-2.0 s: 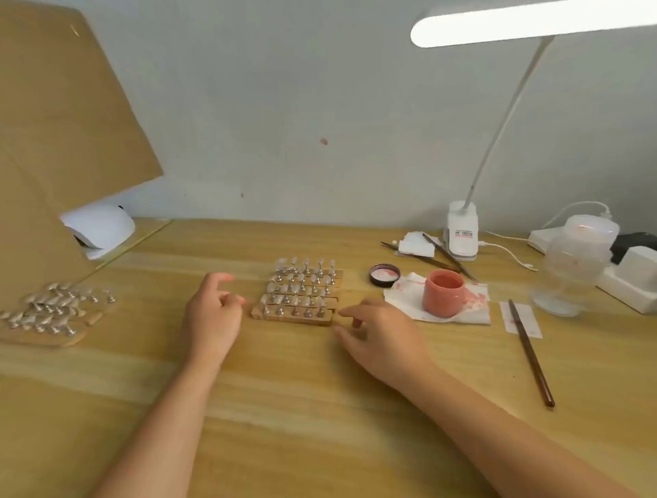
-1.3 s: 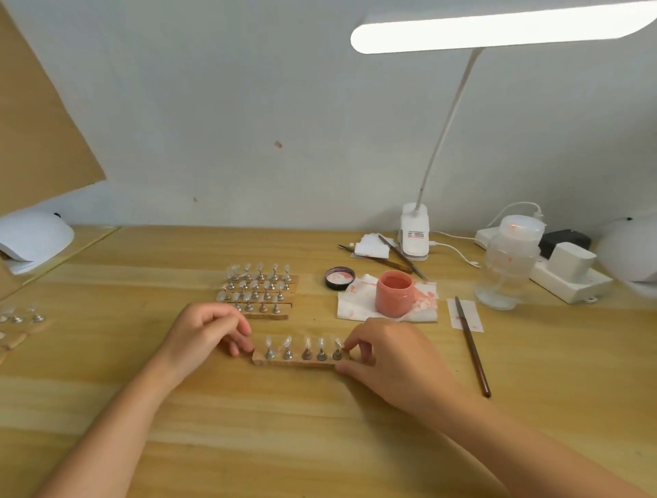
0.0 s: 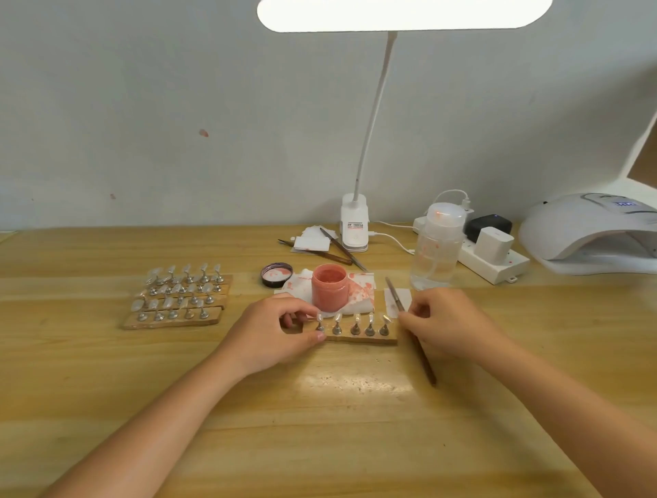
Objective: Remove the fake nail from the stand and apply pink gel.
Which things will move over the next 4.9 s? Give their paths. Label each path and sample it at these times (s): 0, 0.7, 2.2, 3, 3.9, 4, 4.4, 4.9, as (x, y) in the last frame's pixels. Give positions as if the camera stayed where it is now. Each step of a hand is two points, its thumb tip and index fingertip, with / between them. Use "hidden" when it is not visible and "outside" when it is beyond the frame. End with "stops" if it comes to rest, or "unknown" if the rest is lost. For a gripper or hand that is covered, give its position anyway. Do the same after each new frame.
brown-handled nail brush: (413, 333) (404, 229) (385, 235) (421, 294) (402, 350) (402, 351) (394, 350) (394, 350)
right hand: (394, 311)/(406, 327) (378, 199)/(373, 217) (351, 224)/(370, 245) (377, 265)/(366, 252) (343, 316)/(347, 330) (342, 318)/(348, 332) (337, 319)/(341, 332) (338, 319)/(341, 332)

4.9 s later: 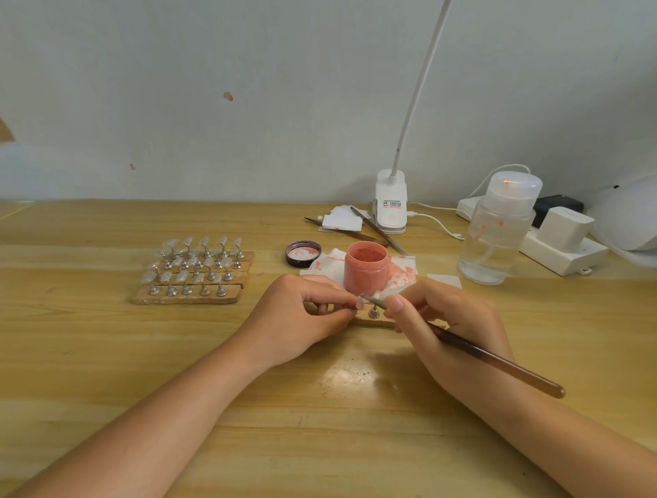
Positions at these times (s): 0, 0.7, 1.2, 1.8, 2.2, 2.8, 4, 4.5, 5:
brown-handled nail brush: (462, 344) (473, 352) (474, 349) (462, 343) (476, 349) (467, 344) (482, 341) (472, 342) (477, 347)
right hand: (386, 300)/(385, 319) (391, 297)/(385, 323) (391, 298)/(386, 326) (388, 295)/(381, 314) (393, 298)/(384, 330) (392, 291)/(386, 316) (413, 279)/(396, 314) (398, 289)/(385, 315) (395, 294)/(385, 323)

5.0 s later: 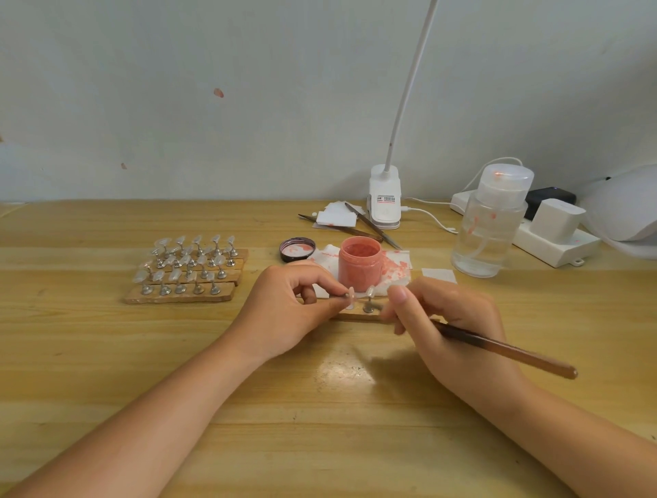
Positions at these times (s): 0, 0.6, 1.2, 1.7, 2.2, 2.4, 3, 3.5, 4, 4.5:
brown-handled nail brush: (469, 338) (456, 333) (449, 333) (451, 333) (467, 334) (459, 335) (465, 336) (465, 331) (458, 328) (465, 332)
left hand: (352, 303)/(353, 299) (351, 302)/(349, 298) (353, 303)/(352, 298) (353, 301)/(349, 301) (352, 301)/(345, 301) (352, 302)/(345, 300) (350, 302)/(343, 301) (351, 300)/(361, 295) (352, 304)/(364, 288) (350, 306)/(363, 296)
right hand: (387, 288)/(379, 316) (385, 283)/(374, 308) (378, 287)/(372, 316) (383, 284)/(371, 307) (392, 282)/(377, 320) (389, 287)/(374, 330) (390, 287)/(374, 325) (401, 277)/(380, 312) (393, 276)/(376, 307) (392, 281)/(374, 315)

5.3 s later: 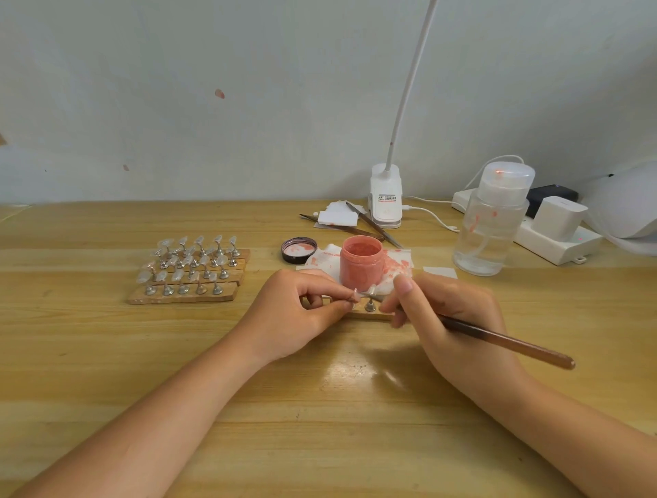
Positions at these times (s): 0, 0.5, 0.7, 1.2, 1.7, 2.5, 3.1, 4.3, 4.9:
brown-handled nail brush: (466, 329) (472, 330) (470, 328) (466, 327) (461, 328) (468, 326) (472, 333) (411, 317) (405, 327)
left hand: (351, 307)/(365, 297) (354, 308)/(367, 293) (356, 308)/(369, 294) (358, 307)/(370, 295) (360, 306)/(371, 293) (355, 308)/(363, 300) (353, 304)/(354, 302) (371, 307)/(357, 296) (370, 310)/(360, 291)
right hand: (393, 279)/(376, 314) (398, 279)/(379, 319) (396, 280)/(379, 323) (398, 278)/(379, 318) (386, 279)/(377, 312) (402, 273)/(385, 309) (392, 283)/(378, 319) (361, 303)/(373, 278) (363, 301)/(368, 282)

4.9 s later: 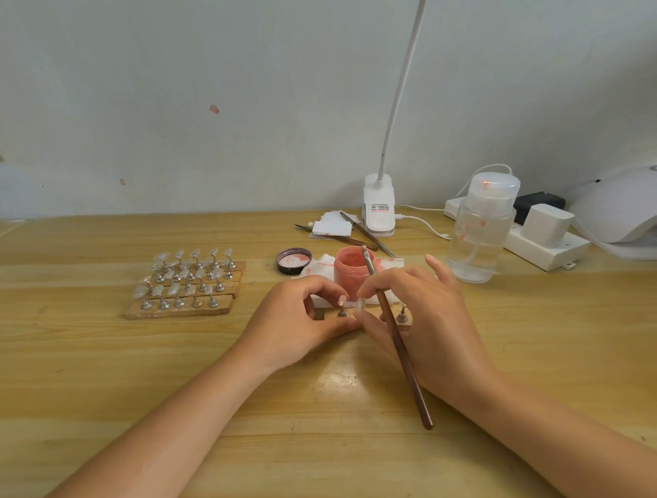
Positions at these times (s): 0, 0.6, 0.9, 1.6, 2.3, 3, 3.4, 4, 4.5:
brown-handled nail brush: (396, 337) (410, 339) (482, 253) (378, 218) (434, 203) (483, 317) (487, 338) (473, 351) (471, 347)
fake nail on metal holder: (360, 306) (355, 299) (341, 287) (339, 279) (341, 279) (351, 291) stops
left hand: (363, 320)/(353, 302) (361, 306)/(357, 297) (347, 295)/(353, 290) (342, 288)/(348, 282) (341, 291)/(349, 284) (344, 299)/(360, 290) (345, 300)/(359, 293) (348, 300)/(358, 295) (349, 299)/(364, 291)
right hand: (355, 312)/(360, 293) (349, 312)/(362, 284) (431, 213)/(393, 220) (330, 236)/(365, 236) (384, 195)/(413, 217) (421, 260)/(393, 284) (458, 270)/(398, 309) (436, 282)/(382, 314) (436, 281)/(383, 313)

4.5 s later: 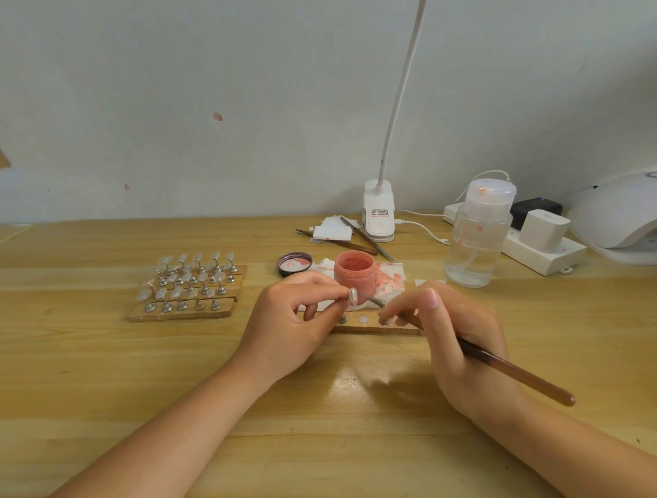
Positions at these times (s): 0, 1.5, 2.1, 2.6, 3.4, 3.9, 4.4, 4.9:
brown-handled nail brush: (466, 348) (472, 350) (477, 346) (464, 354) (452, 352) (459, 356) (463, 347) (468, 345)
left hand: (349, 302)/(362, 294) (347, 306)/(363, 294) (345, 300)/(357, 291) (349, 298)/(353, 295) stops
right hand: (432, 283)/(381, 316) (428, 285)/(382, 323) (425, 283)/(391, 327) (416, 288)/(374, 325) (404, 289)/(371, 319) (405, 291)/(371, 325) (408, 291)/(376, 329) (415, 286)/(382, 313)

